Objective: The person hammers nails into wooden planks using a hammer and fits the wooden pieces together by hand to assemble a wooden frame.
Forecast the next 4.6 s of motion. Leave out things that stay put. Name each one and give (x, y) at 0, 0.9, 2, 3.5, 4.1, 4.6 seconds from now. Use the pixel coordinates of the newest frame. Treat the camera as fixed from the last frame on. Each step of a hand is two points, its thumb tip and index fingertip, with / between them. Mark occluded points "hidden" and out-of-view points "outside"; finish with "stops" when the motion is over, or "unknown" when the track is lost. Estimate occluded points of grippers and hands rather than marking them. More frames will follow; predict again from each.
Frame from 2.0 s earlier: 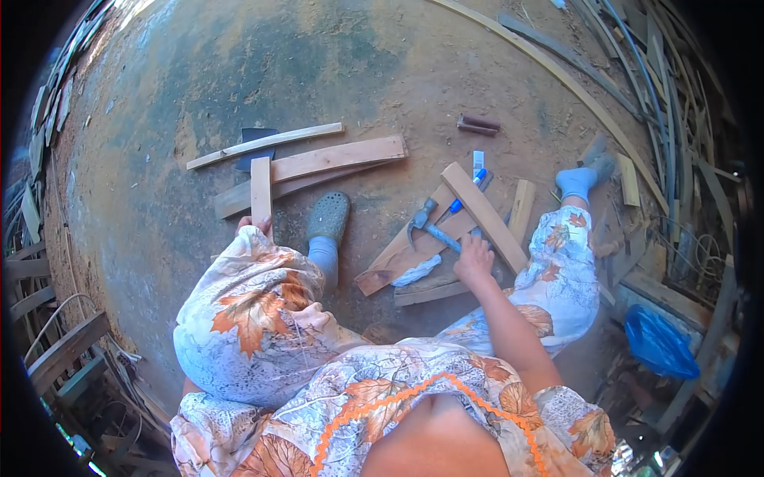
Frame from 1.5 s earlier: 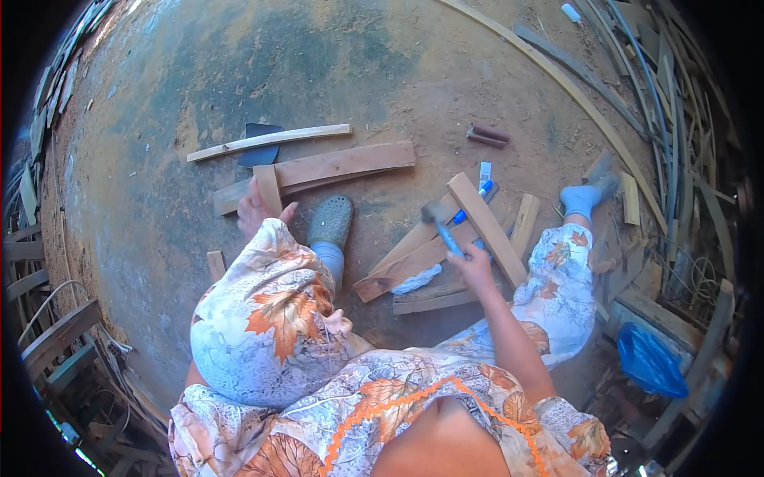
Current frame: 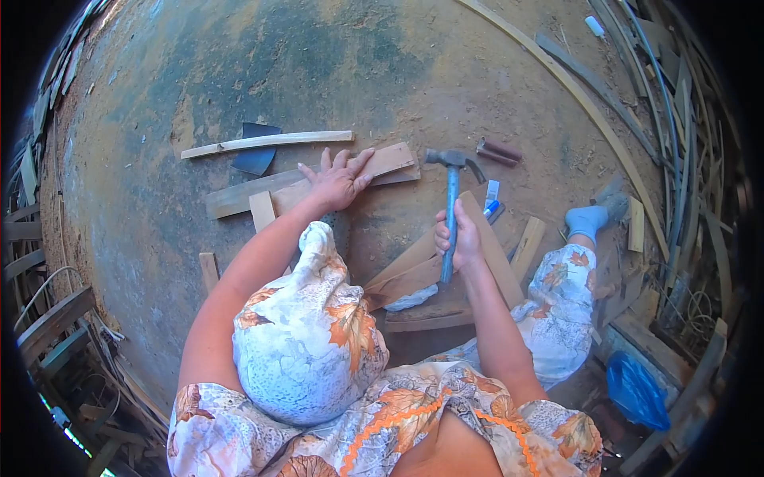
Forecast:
claw hammer with blue handle: (452, 200) (440, 200) (451, 194) (414, 259) stops
short flat wooden plank: (492, 250) (492, 250) (492, 250) (492, 250) (461, 219) (429, 218)
right hand: (461, 200)/(441, 217) (454, 197)/(437, 215) (450, 213)/(452, 217) (460, 256)/(475, 236) (451, 238)/(478, 206) (417, 231)/(443, 196)

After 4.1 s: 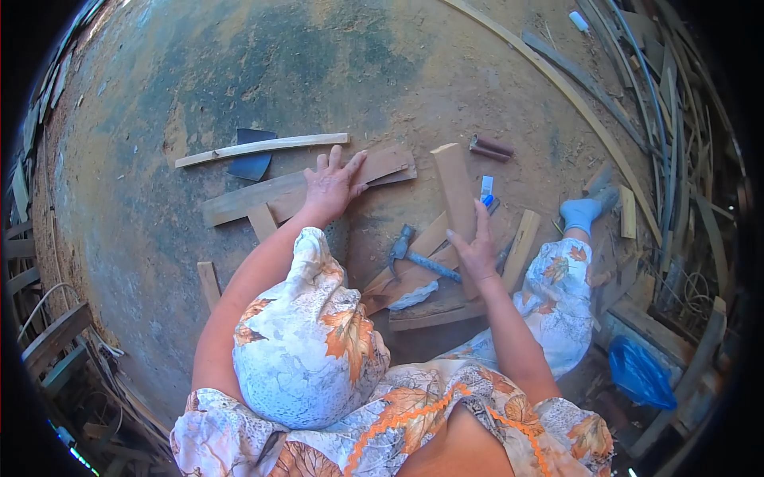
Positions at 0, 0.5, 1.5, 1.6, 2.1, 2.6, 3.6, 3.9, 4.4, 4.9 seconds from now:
claw hammer with blue handle: (421, 260) (421, 260) (421, 260) (421, 260) (421, 260) (421, 260) (434, 267) (443, 262) (470, 254) (465, 243)
short flat wooden plank: (460, 215) (424, 215) (411, 217) (408, 218) (406, 219) (414, 218) (426, 226) (425, 228) (437, 220) (443, 221)
left hand: (362, 187)/(362, 152) (360, 187)/(360, 152) (360, 192)/(358, 155) (357, 195)/(354, 157) (248, 241)/(250, 242) (389, 184)/(385, 144) (402, 170)/(378, 149) (402, 168)/(381, 139) (398, 168)/(374, 141) (407, 184)/(408, 195)
right hand: (451, 233)/(476, 201) (417, 228)/(440, 193) (403, 230)/(430, 192) (403, 230)/(429, 195) (403, 228)/(428, 195) (400, 230)/(429, 194) (444, 276)/(444, 262) (459, 280)/(463, 272) (484, 277)/(491, 270) (485, 279)/(486, 259)

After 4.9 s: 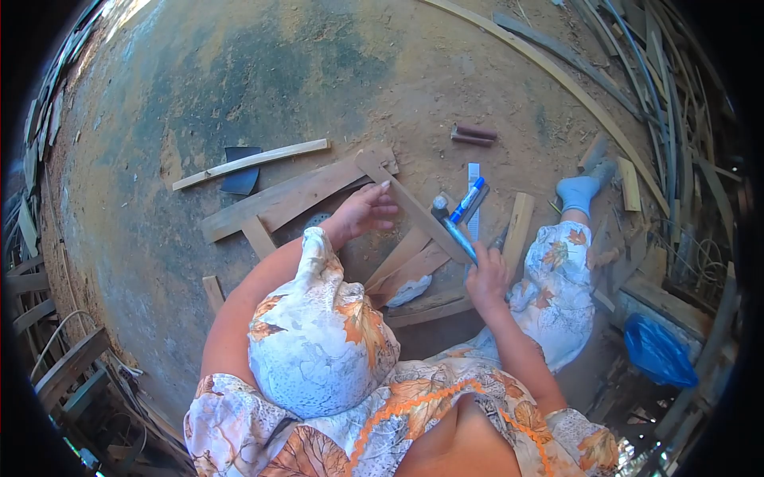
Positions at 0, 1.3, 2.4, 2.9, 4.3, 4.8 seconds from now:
claw hammer with blue handle: (456, 234) (483, 205) (446, 201) (441, 195) (414, 167) (400, 168)
short flat wooden plank: (418, 212) (410, 205) (403, 216) stops
right hand: (477, 268)/(476, 247) (479, 241)/(484, 217) (456, 230)/(454, 215) (451, 224)/(450, 210) (416, 183)/(415, 174) (417, 176)/(417, 163)

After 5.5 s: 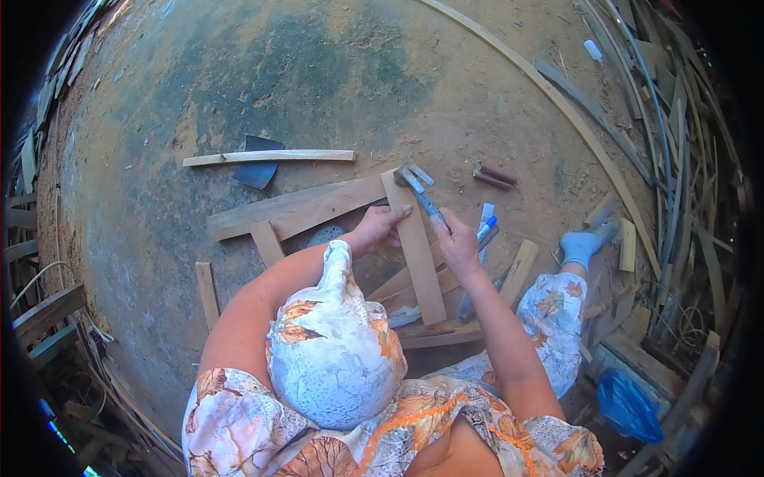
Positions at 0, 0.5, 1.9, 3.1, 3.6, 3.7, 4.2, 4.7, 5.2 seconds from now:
claw hammer with blue handle: (426, 203) (454, 199) (449, 211) (491, 244) (491, 244) (491, 244) (491, 244) (491, 244) (486, 212)
left hand: (408, 210)/(408, 222) (413, 227)/(415, 239) (407, 218)/(408, 233) (409, 197)/(403, 178) (403, 204)/(394, 182) (400, 202)/(390, 182) (405, 229)/(401, 249) (407, 221)/(415, 253) (406, 222)/(414, 253)
right hand: (434, 219)/(436, 217) (456, 226)/(452, 213) (456, 236)/(453, 230) (417, 282)/(423, 265) (415, 278)/(417, 282) (416, 276)/(418, 282) (418, 272)/(423, 280) (484, 263)/(497, 253) (480, 237)/(475, 243)

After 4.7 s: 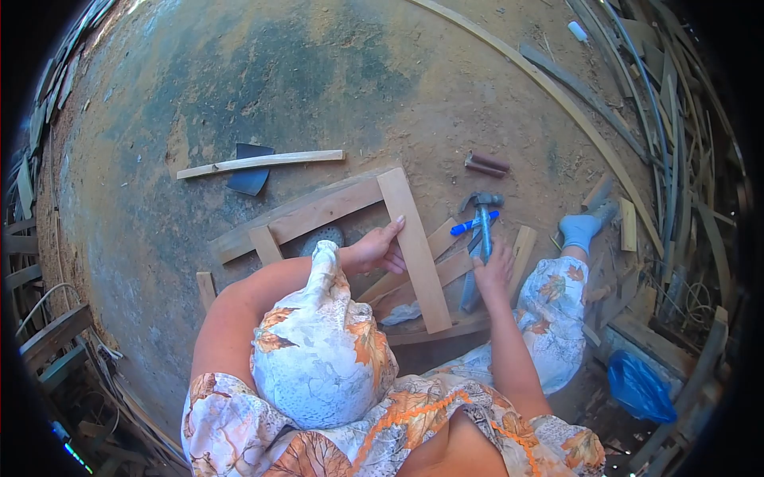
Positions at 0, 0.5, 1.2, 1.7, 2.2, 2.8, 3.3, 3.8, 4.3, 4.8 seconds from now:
claw hammer with blue handle: (485, 227) (478, 200) (448, 181) (429, 188) (420, 207) (410, 203) (489, 235) (459, 243) stops
L-shaped wooden frame piece: (309, 216) (309, 216) (309, 216) (309, 216) (309, 216) (309, 216) (309, 216) (290, 216) (219, 188) (197, 44)
short flat wooden plank: (415, 248) (414, 249) (413, 245) (412, 245) (411, 244) (402, 237) (397, 231) (394, 231) (388, 210) (516, 144)
left hand: (400, 215)/(411, 247) (399, 216)/(410, 247) (397, 214)/(409, 246) (395, 211)/(407, 245) (392, 212)/(405, 244) (389, 209)/(396, 236) (283, 195)/(287, 197) (253, 234)/(254, 236) (188, 187)/(197, 180) (212, 104)/(198, 47)
right hand: (482, 253)/(495, 241) (474, 226)/(470, 233) (460, 209)/(446, 220) (442, 216)/(434, 228) (436, 229)/(437, 245) (428, 227)/(433, 244) (496, 255)/(503, 258) (400, 238)/(405, 219) (397, 227)/(393, 207) (496, 174)/(499, 147)

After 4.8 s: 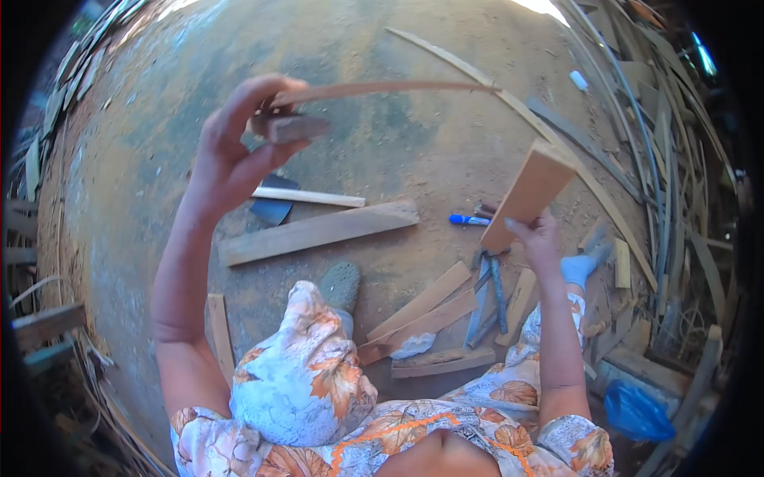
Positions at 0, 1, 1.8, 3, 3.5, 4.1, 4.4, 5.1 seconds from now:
claw hammer with blue handle: (498, 286) (498, 286) (498, 286) (498, 286) (475, 269) (469, 253) (448, 235) (448, 237)
L-shaped wooden frame piece: (334, 92) (392, 120) (337, 215) (299, 233) (300, 233) (317, 227) stops
short flat wooden plank: (526, 197) (477, 254) (477, 250) (471, 203) stops
left hand: (293, 138)/(295, 83) (305, 168)/(309, 126) (319, 224)/(315, 197) (336, 254)/(339, 223) (350, 255)/(348, 226) (368, 239)/(361, 206) stops
right hand: (508, 221)/(512, 199) (473, 262)/(474, 249) (476, 259)/(474, 244) (470, 264)/(479, 238) (479, 290)/(492, 266) (468, 255)/(462, 262) (448, 234)/(439, 236) (447, 237)/(433, 238)

